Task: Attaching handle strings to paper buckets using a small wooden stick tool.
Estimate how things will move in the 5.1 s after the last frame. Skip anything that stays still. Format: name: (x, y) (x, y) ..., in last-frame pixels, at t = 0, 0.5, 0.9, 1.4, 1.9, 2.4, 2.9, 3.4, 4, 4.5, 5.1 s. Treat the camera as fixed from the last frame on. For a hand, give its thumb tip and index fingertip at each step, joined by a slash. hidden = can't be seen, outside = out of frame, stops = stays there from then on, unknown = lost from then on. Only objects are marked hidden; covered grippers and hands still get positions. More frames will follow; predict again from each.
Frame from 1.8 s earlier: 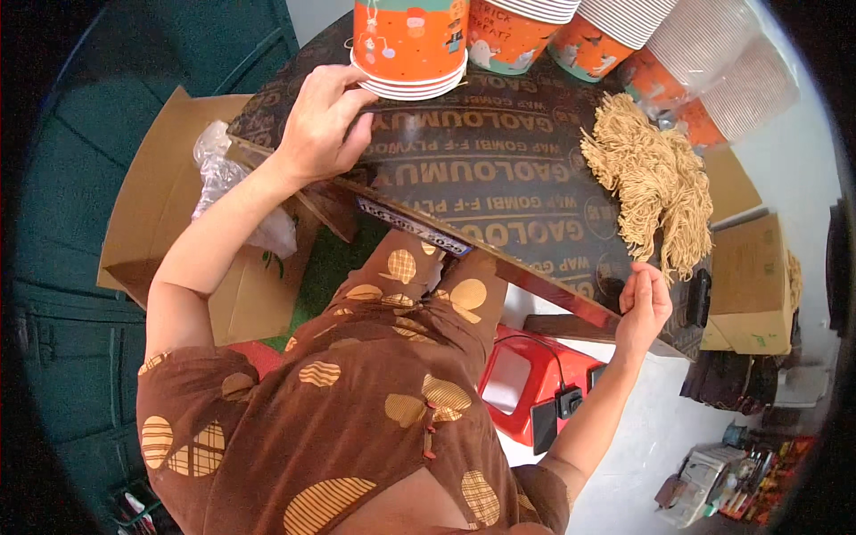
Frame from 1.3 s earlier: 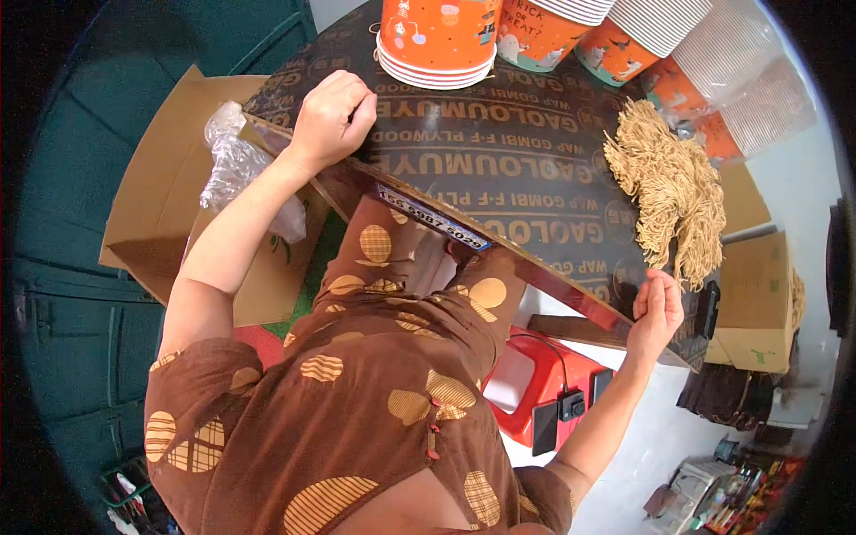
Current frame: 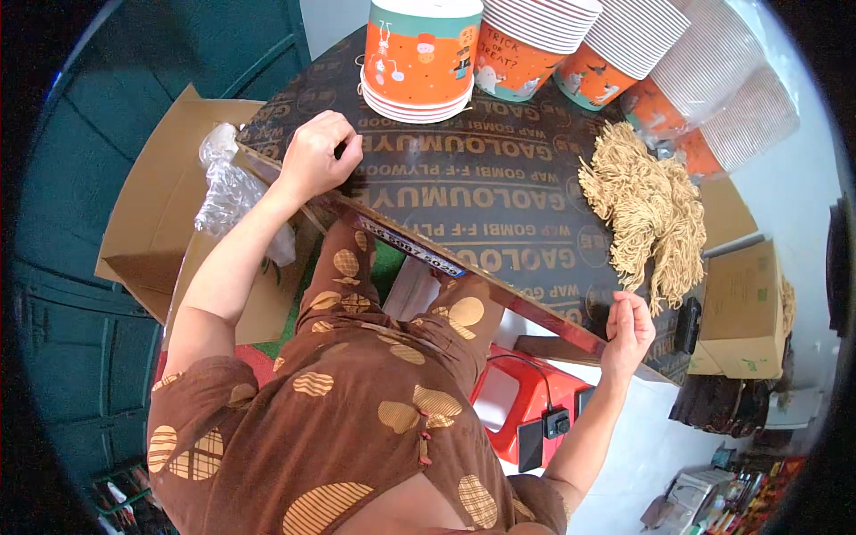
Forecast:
upside-down stack of orange paper buckets: (419, 56) (419, 56) (419, 56) (419, 56) (419, 56) (419, 56) (419, 56) (418, 41) (390, 40) (429, 42) (429, 42)
left hand: (356, 137)/(344, 144) (355, 138)/(344, 144) (353, 142)/(343, 146) (357, 149)/(346, 151) (359, 155)/(350, 155) (356, 151)/(351, 150) (359, 146)/(352, 147) (485, 104)/(484, 86) (455, 104)/(452, 93) outside outside
right hand: (624, 300)/(616, 295) (704, 345)/(712, 341) (697, 339)/(702, 350) (699, 344)/(707, 354) (698, 345)/(706, 357) (698, 339)/(706, 354) (699, 335)/(707, 347) (697, 335)/(706, 345) (696, 335)/(703, 346) (695, 335)/(699, 343) (693, 339)/(695, 342)

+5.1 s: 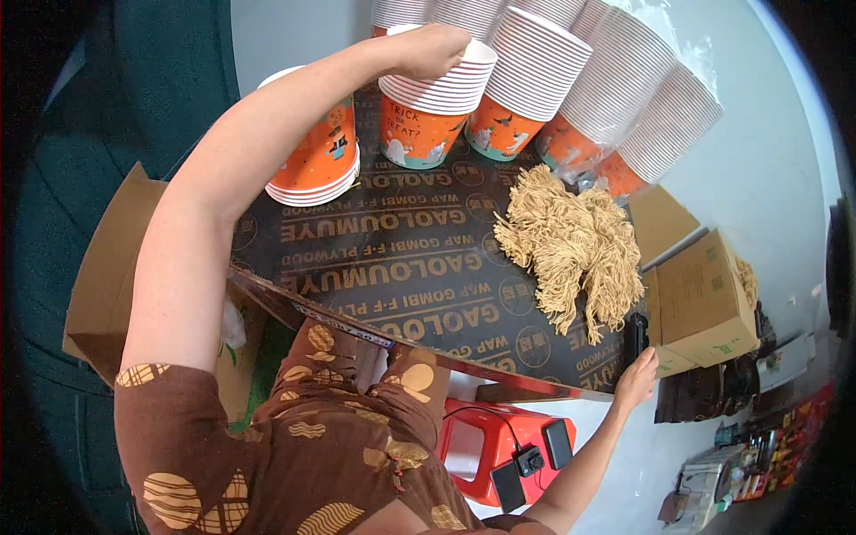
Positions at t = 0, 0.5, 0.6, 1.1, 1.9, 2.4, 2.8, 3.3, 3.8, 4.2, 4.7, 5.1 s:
single orange Halloween paper bucket: (471, 53) (478, 60) (468, 52) (470, 43) (436, 219) stops
left hand: (459, 53)/(449, 52) (452, 59)/(457, 53) (444, 58)/(452, 48) (459, 22)/(452, 18) (403, 246)/(418, 227) (372, 278)/(391, 256) (380, 329)/(390, 326) (386, 324)/(396, 324) (381, 322)/(391, 323) (379, 319)/(388, 320) (371, 305)/(377, 304) (373, 303)/(380, 300)
right hand: (648, 350)/(653, 351) (647, 350)/(649, 354) (646, 348)/(648, 353) (647, 349)/(651, 353) (616, 341)/(623, 332) (561, 339)/(566, 332) (567, 326)/(568, 315) (601, 286)/(607, 264) (588, 269)/(592, 260) (565, 297)/(560, 290) (577, 307)/(579, 303) (557, 271)/(560, 267)

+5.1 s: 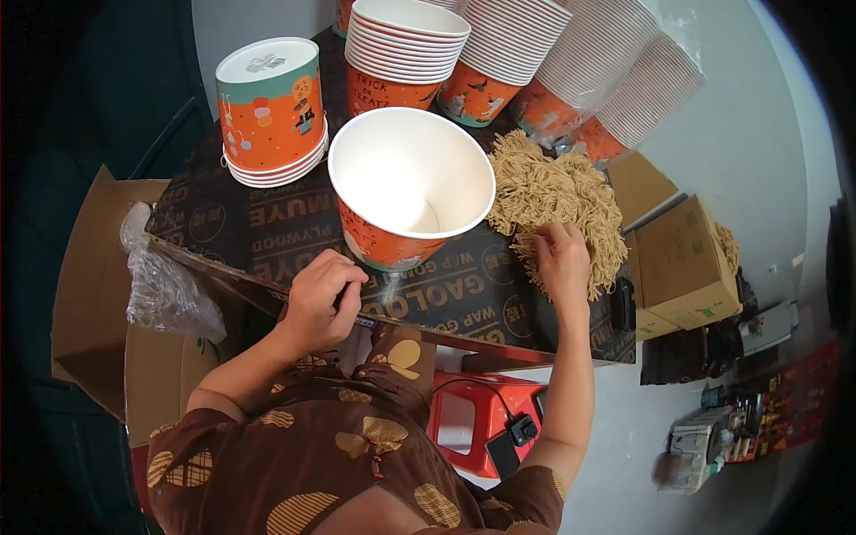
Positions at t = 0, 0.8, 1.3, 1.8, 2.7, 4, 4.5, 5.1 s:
single orange Halloween paper bucket: (409, 186) (409, 186) (410, 180) (420, 189) (377, 242) (373, 219) (372, 238) (402, 247)
tan handle string: (546, 247) (455, 334) (473, 320) (487, 301) (466, 332) (462, 334) (467, 329) (460, 336)
left hand: (354, 282)/(361, 278) (355, 283)/(359, 280) (404, 260)/(419, 217) (384, 273)/(389, 261) (344, 325)/(345, 317) (336, 317)/(332, 304) (339, 319)/(340, 312) (362, 359)/(372, 339)
right hand: (540, 237)/(544, 234) (368, 422)/(364, 417) (475, 307)/(474, 305) (461, 313)/(453, 320) (416, 347)/(407, 351) (375, 337)/(394, 357) (393, 337)/(396, 343) (414, 326)/(411, 353)

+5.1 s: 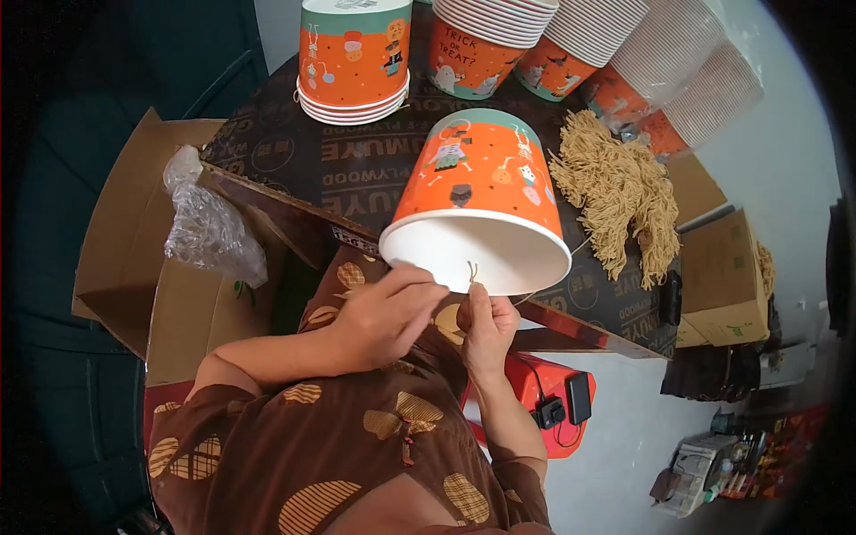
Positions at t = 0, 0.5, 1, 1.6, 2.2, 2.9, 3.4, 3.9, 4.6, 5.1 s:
single orange Halloween paper bucket: (476, 201) (480, 199) (474, 196) (471, 196) (475, 190) (482, 195) (484, 192) (491, 188) (479, 187) (478, 190)
tan handle string: (522, 300) (521, 301) (525, 298) (528, 295) (530, 293) (530, 294) (528, 295) (533, 289) stops
left hand: (423, 309)/(440, 287) (468, 280)/(459, 275) (467, 272)/(457, 267) (464, 293)/(462, 284) (462, 290)/(459, 280) (477, 292)/(476, 289) (472, 287)/(470, 284) (489, 262)/(483, 262) (478, 273)/(480, 266) (449, 272)/(465, 257)
right hand: (477, 283)/(469, 312) (476, 290)/(457, 297) (475, 288)/(458, 303) (484, 286)/(463, 297) (494, 279)/(474, 307) (504, 285)/(480, 310) (485, 300)/(473, 297) (497, 293)/(501, 285) (502, 280)/(485, 289) (498, 282)/(492, 305)

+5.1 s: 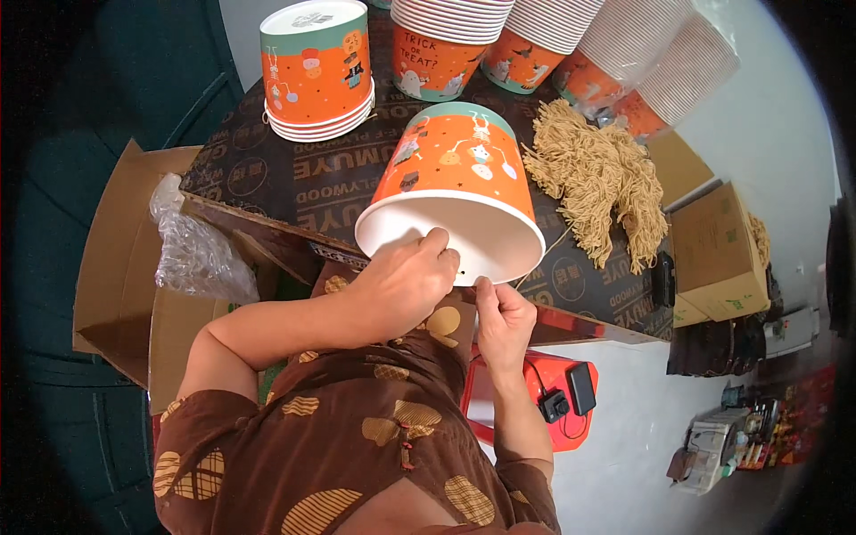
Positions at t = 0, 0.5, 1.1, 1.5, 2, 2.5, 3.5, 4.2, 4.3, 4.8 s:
single orange Halloween paper bucket: (452, 191) (464, 189) (436, 180) (404, 168) (458, 134) (500, 171) (503, 173) (505, 179) stops
tan handle string: (522, 280) (522, 277) (534, 267) (557, 244) (536, 213) (549, 253) (549, 252) (551, 251) stops
left hand: (430, 276)/(445, 259) (458, 303)/(458, 290) (479, 280)/(476, 273) (505, 218)/(493, 227) (552, 190)/(533, 202) (577, 192)/(571, 196) (555, 223)/(564, 217) (559, 231)/(564, 223) stops
right hand: (481, 281)/(478, 304) (492, 274)/(490, 304) (493, 281)/(481, 285) (493, 244)/(495, 246) (528, 221)/(508, 238) (574, 225)/(560, 228) (578, 224)/(578, 214) (574, 208)/(574, 200) (574, 208)/(578, 200) (580, 243)/(584, 226)

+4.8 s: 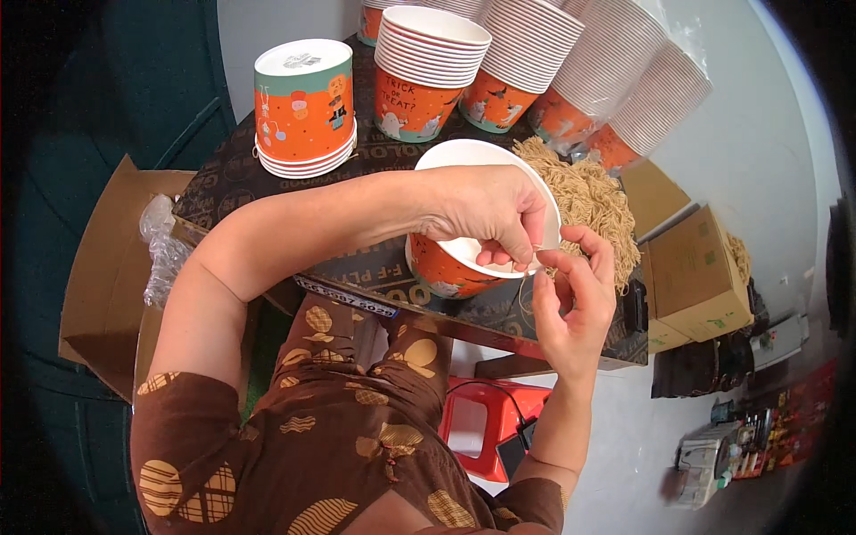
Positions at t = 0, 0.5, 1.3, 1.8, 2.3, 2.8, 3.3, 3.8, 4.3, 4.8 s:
single orange Halloween paper bucket: (476, 218) (478, 218) (482, 218) (482, 204) (496, 207) (495, 204) (494, 204) (497, 206) (498, 209) (448, 204)
tan handle string: (522, 284) (522, 283) (527, 285) (533, 285) (534, 282) (533, 288) (533, 289) (550, 260) (539, 269) (517, 254)
left hand: (523, 268)/(526, 254) (526, 267)/(528, 255) (523, 271)/(526, 258) (518, 269)/(530, 260) (518, 264)/(526, 255) (522, 263)/(519, 251) (527, 261)/(522, 249) (521, 251)/(516, 249) (514, 242)/(507, 244) (495, 238)/(484, 235)
right hand: (544, 276)/(548, 261) (545, 266)/(548, 263) (551, 276)/(552, 261) (541, 273)/(541, 255) (540, 271)/(537, 255) (540, 267)/(536, 254) (532, 269)/(531, 271) (530, 284)/(539, 274) (523, 303)/(531, 291) (526, 269)/(527, 266)

